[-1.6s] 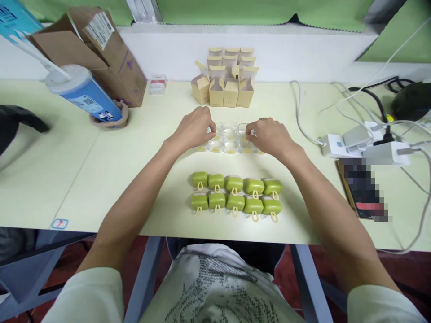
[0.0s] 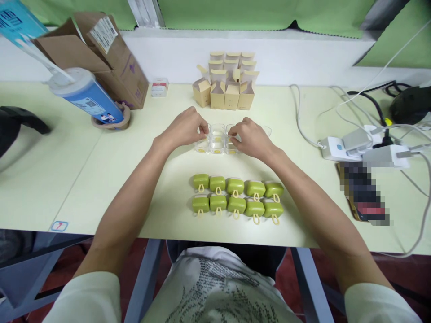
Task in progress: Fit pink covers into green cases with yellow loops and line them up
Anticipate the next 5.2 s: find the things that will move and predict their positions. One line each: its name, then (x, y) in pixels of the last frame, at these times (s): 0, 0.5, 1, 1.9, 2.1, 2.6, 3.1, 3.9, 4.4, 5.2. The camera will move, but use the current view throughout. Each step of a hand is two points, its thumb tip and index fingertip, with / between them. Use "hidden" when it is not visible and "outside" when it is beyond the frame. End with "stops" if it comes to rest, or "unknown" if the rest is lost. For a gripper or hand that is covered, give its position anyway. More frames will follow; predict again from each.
left hand: (204, 135)/(207, 138) (210, 135)/(212, 128) (209, 136)/(213, 136) (223, 135)/(225, 131) (230, 137)/(230, 139) (232, 137)/(232, 138) (233, 138)/(237, 135) (201, 125)/(205, 122) (204, 143)/(193, 111) (219, 153)/(192, 118)
right hand: (235, 137)/(228, 139) (227, 135)/(223, 130) unknown

